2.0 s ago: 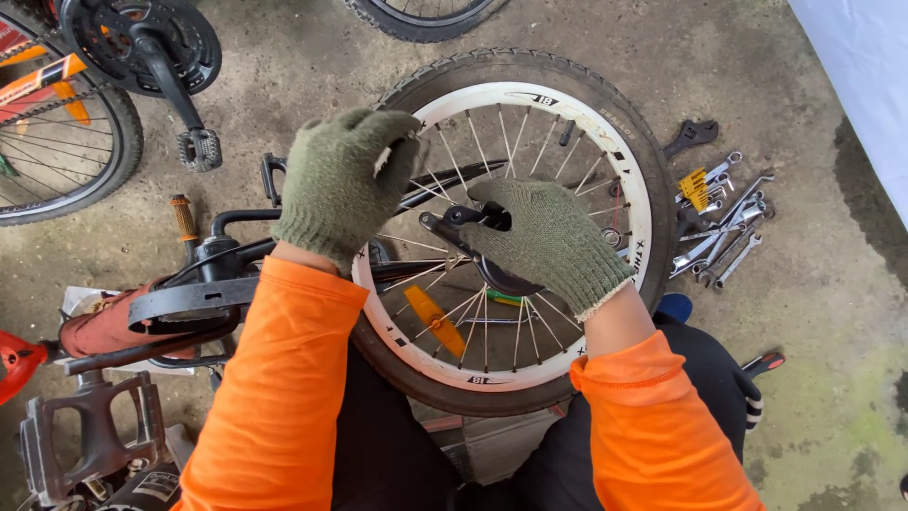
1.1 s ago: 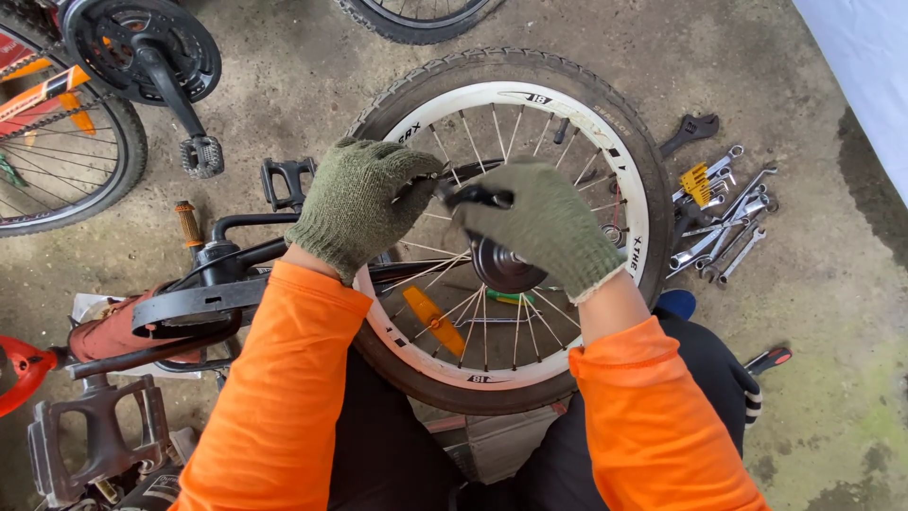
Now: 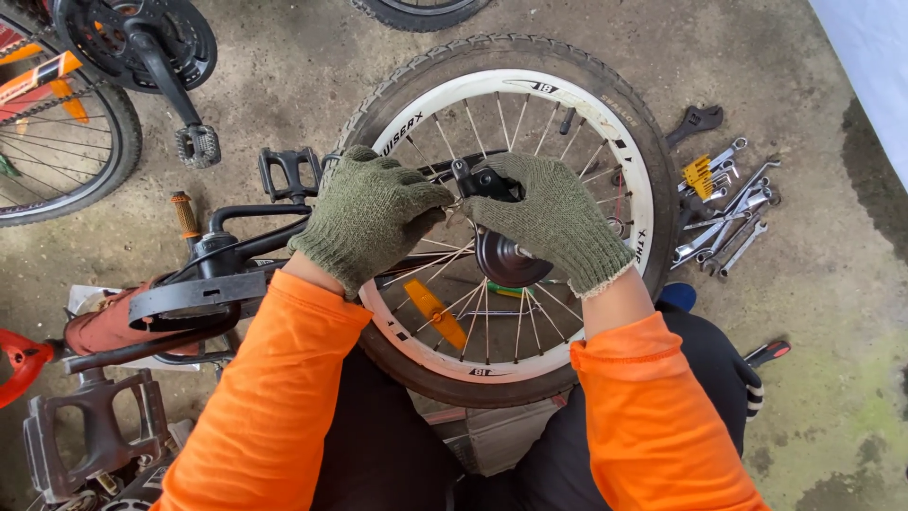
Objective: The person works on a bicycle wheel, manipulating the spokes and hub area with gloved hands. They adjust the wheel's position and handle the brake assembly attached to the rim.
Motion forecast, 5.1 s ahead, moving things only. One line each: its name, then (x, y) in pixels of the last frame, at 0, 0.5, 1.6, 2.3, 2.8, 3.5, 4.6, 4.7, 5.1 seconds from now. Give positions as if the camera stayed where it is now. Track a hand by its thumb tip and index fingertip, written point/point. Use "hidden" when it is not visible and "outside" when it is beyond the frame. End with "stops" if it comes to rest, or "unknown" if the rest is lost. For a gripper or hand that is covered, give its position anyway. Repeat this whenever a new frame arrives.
black drum brake assembly: (505, 241) (504, 241) (504, 237) (505, 237) (505, 238) (471, 170) (470, 164) stops
black brake cable with metal end fitting: (338, 156) (339, 157) (341, 154) (344, 153) (343, 155) (342, 154) (379, 160) stops
left hand: (434, 213)/(445, 201) (437, 214)/(438, 212) (443, 206)/(443, 182) (451, 221)/(454, 186) (452, 228)/(450, 195) (445, 217)/(446, 192) (441, 225)/(439, 189) (446, 232)/(452, 199) (407, 195)/(408, 185)
right hand: (462, 211)/(473, 178) (459, 206)/(472, 172) (473, 196)/(475, 161) (468, 185)/(481, 157) (456, 182)/(478, 159) (465, 224)/(465, 201) (453, 210)/(461, 201) (452, 213)/(458, 204) (455, 214)/(453, 196)

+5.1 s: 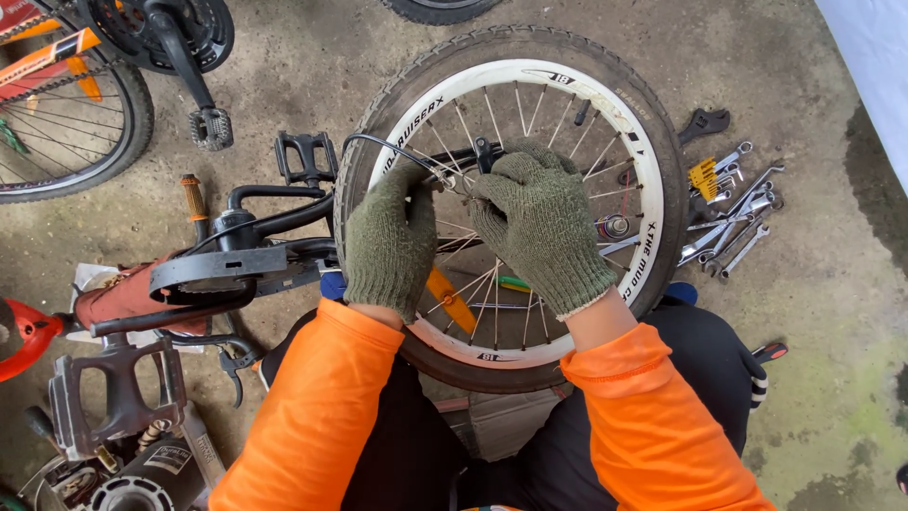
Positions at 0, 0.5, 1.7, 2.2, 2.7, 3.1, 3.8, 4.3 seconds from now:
black drum brake assembly: (487, 155) (486, 157) (506, 206) (506, 203) (518, 229) (521, 227) (524, 227) (529, 230)
left hand: (427, 186)/(427, 176) (461, 223)/(476, 218) (470, 186)/(467, 180) (470, 203)/(472, 197) (461, 191)/(469, 197) (464, 188)/(471, 202) (462, 187)/(467, 192) (462, 189)/(474, 197)
right hand: (473, 205)/(472, 187) (470, 203)/(476, 197) (488, 219)/(500, 149) (474, 214)/(492, 162) (509, 198)/(512, 155) (522, 177)/(529, 137) (499, 218)/(507, 176) (492, 201)/(497, 180)

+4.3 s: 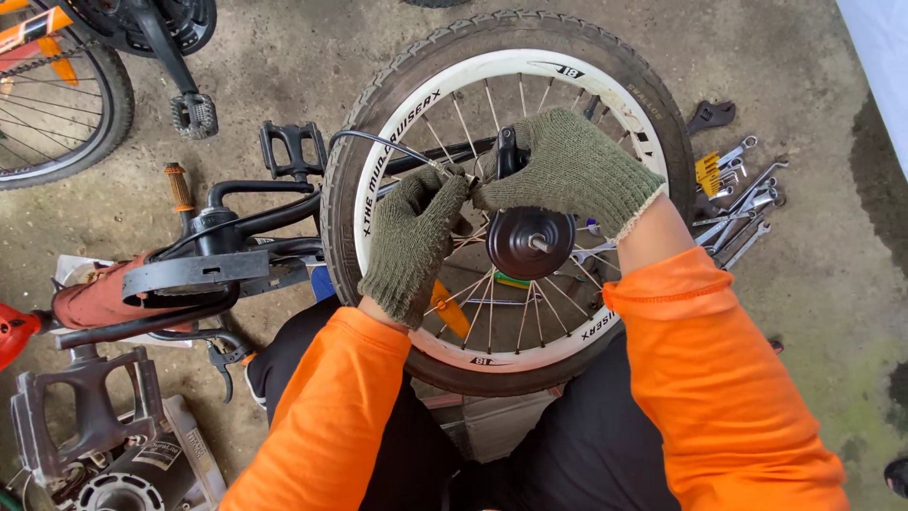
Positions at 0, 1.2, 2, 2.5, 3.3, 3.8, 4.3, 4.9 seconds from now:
left hand: (458, 185)/(470, 192) (463, 175)/(478, 175) (427, 140)/(412, 126) (420, 159)/(449, 170) (435, 165)/(442, 176) (440, 160)/(446, 172) (447, 147)/(458, 159) (439, 156)/(446, 156)
right hand: (490, 197)/(495, 173) (497, 199)/(476, 171) (482, 203)/(482, 167) (478, 224)/(482, 180) (511, 199)/(540, 136) (635, 162)/(692, 167) (646, 165)/(685, 179) (589, 133)/(610, 98)

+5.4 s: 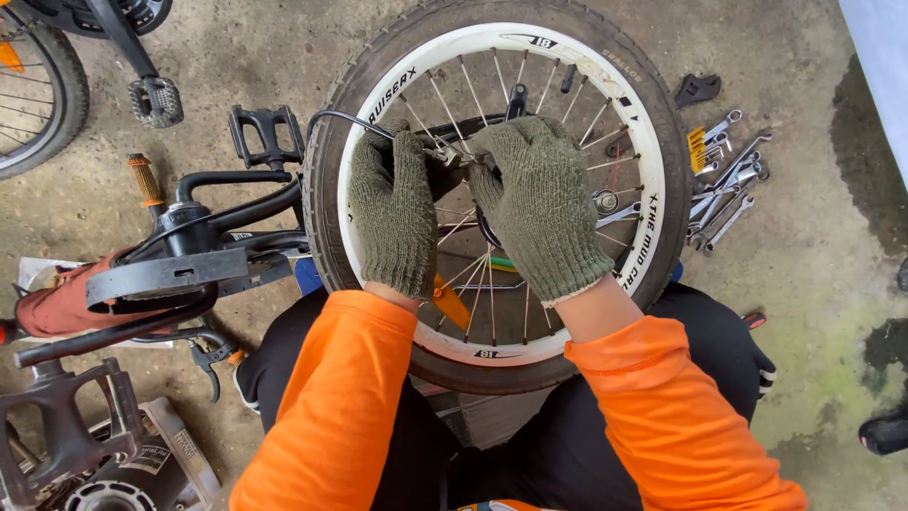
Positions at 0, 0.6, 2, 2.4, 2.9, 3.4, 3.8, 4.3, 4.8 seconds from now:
black drum brake assembly: (494, 220) (494, 220) (494, 220) (494, 220) (494, 220) (525, 204) (522, 197) (515, 200) (514, 201)
left hand: (407, 145)/(418, 147) (407, 141)/(419, 141) (453, 156)/(430, 152) (432, 149)/(440, 131) (449, 160)/(456, 162) (445, 157)/(454, 164) (447, 158)/(455, 166) (461, 154)/(463, 143) (456, 149)/(449, 153)
right hand: (476, 170)/(474, 146) (474, 172)/(472, 148) (469, 176)/(463, 152) (467, 179)/(459, 155) (468, 177)/(463, 155) (583, 143)/(620, 151) (526, 156)/(552, 133) (492, 168)/(518, 105) (491, 159)/(504, 102)

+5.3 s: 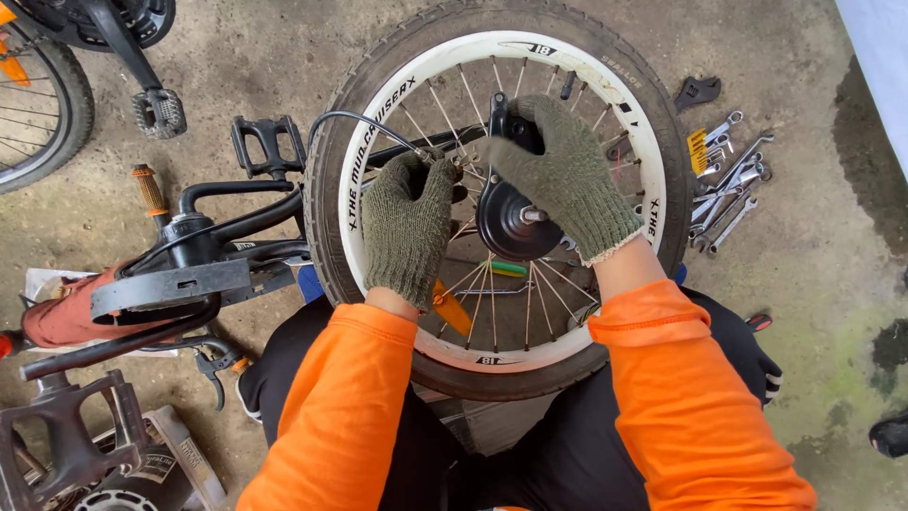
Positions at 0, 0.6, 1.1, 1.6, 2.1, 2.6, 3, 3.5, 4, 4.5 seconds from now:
left hand: (446, 162)/(450, 162) (448, 168)/(445, 168) (444, 170)/(440, 168) (444, 170)/(442, 168) (443, 167)/(442, 170) (444, 151)/(456, 157) (441, 148)/(455, 155) (445, 149)/(458, 156) (419, 138)/(449, 144) (425, 158)/(431, 135)
right hand: (487, 144)/(508, 109) (477, 176)/(483, 116) (490, 159)/(479, 114) (490, 158)/(481, 114) (490, 160)/(483, 112) (487, 159)/(484, 116) (489, 160)/(486, 117) (486, 165)/(482, 117) (494, 165)/(483, 122) (494, 163)/(487, 121)

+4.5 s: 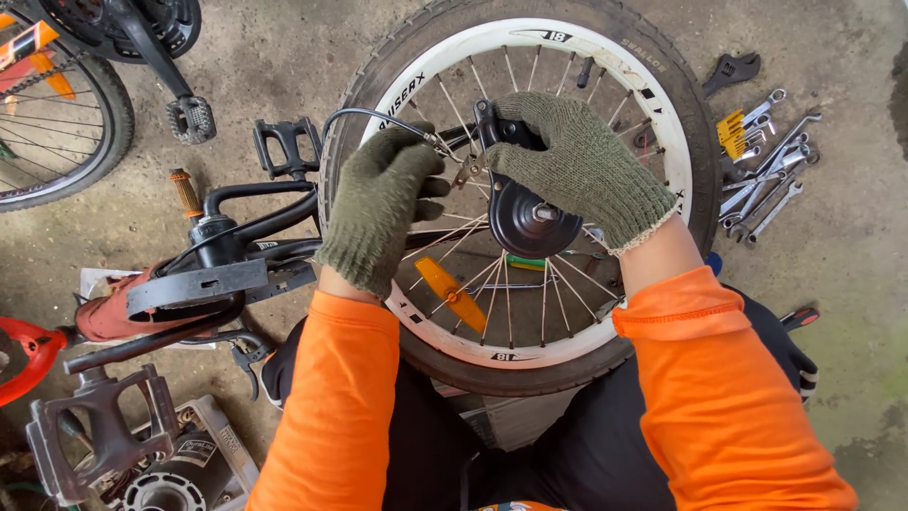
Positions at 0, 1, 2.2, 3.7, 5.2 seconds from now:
black drum brake assembly: (529, 203) (528, 204) (528, 205) (522, 213) (498, 231)
black brake cable with metal end fitting: (384, 118) (382, 117) (385, 114) (372, 95) (368, 96)
left hand: (430, 155)/(437, 131) (431, 158)/(435, 143) (474, 184)/(478, 150) (427, 125)/(445, 133) (443, 149)/(437, 114)
right hand: (501, 159)/(494, 116) (502, 160)/(494, 111) (495, 158)/(499, 123) (479, 143)/(492, 70) (459, 153)/(467, 144)

